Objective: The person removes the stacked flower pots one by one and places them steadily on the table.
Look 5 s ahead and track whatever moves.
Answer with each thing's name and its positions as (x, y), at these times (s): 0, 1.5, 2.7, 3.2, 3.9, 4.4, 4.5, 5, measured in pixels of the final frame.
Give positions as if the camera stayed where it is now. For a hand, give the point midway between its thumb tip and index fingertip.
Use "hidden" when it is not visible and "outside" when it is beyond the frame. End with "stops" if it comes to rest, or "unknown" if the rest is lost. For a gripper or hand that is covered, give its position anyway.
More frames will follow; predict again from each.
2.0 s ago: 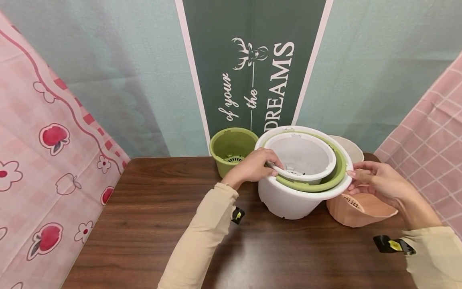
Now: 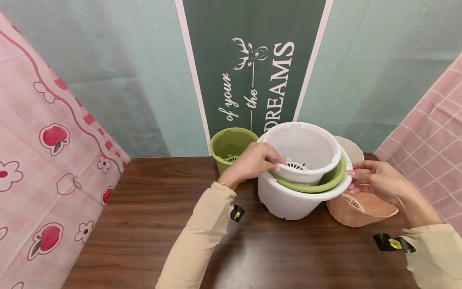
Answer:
small white plastic flower pot: (301, 153) (301, 139) (281, 126) (260, 124) (235, 124) (223, 127) (220, 128) (208, 131)
left hand: (289, 168) (289, 152) (270, 138) (253, 135) (231, 134) (219, 136) (216, 136) (204, 139)

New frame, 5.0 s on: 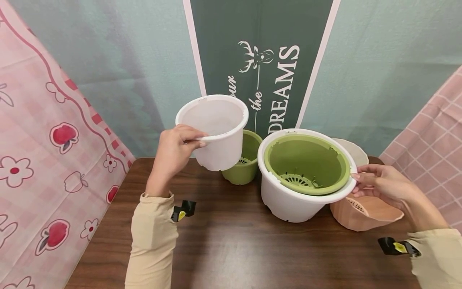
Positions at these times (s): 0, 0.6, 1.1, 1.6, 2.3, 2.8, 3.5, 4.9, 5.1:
small white plastic flower pot: (214, 132) (197, 135) (185, 139) (184, 147) (187, 158) (188, 164) (188, 165) (190, 157) (190, 156)
left hand: (209, 140) (191, 141) (181, 144) (180, 152) (184, 163) (185, 170) (187, 175) (188, 168) (189, 167)

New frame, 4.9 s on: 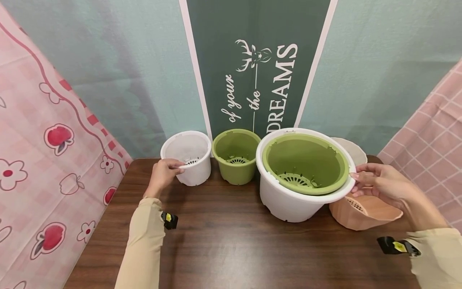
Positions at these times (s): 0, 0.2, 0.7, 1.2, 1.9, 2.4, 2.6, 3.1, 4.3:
left hand: (186, 168) (187, 167) (186, 166) (187, 166) (185, 166) (185, 165) (185, 165) (186, 163) (209, 163)

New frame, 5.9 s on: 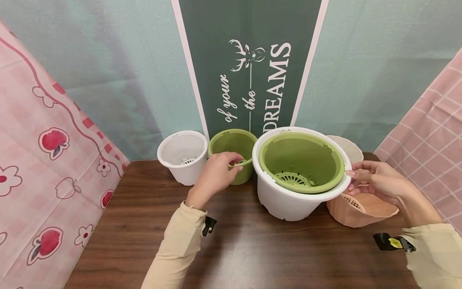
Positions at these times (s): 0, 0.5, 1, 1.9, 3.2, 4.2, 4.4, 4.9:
left hand: (247, 165) (261, 164) (270, 167) (275, 174) stops

